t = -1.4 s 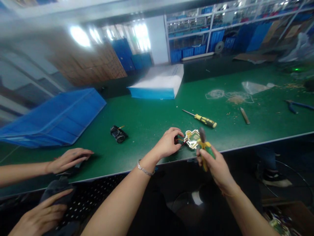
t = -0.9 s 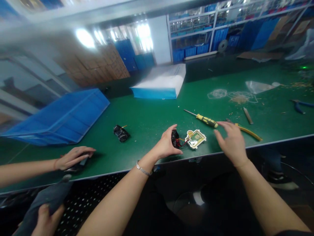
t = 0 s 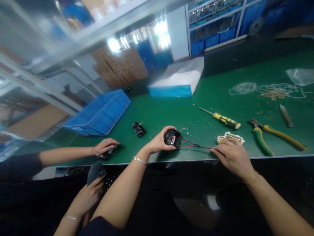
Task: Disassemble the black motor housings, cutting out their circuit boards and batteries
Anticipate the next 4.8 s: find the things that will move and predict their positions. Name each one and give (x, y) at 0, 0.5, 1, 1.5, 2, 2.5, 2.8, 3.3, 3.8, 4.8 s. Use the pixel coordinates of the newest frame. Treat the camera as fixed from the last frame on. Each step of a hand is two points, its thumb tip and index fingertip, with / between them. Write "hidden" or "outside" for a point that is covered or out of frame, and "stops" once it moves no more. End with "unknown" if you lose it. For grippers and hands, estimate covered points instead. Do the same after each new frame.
black motor housing: (172, 138) (174, 139) (173, 139) (180, 141) (175, 138) (173, 134) (177, 132) (158, 123) (155, 127) (155, 127)
left hand: (176, 150)/(175, 129) (179, 153)/(178, 128) (177, 152)/(178, 128) (185, 155)/(186, 130) (179, 151)/(178, 127) (177, 146)/(175, 124) (183, 143)/(180, 122) (166, 130)/(156, 113) (194, 137)/(199, 131) (187, 149)/(194, 143)
right hand: (213, 151)/(214, 152) (184, 146)/(182, 137) (178, 150)/(184, 155) (184, 144)/(191, 153) (197, 140)/(205, 149) (186, 143)/(191, 142) (191, 147)/(196, 152) (192, 149)/(197, 154) (191, 152)/(193, 151) (191, 152)/(192, 150)

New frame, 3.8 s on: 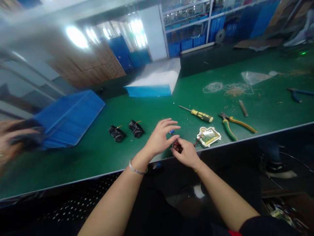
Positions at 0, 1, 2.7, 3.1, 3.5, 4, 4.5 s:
white-framed circuit board with wired battery: (209, 136) (209, 136) hidden hidden (250, 127) outside (277, 156)
left hand: (176, 134)/(179, 127) (170, 146)/(177, 139) unknown

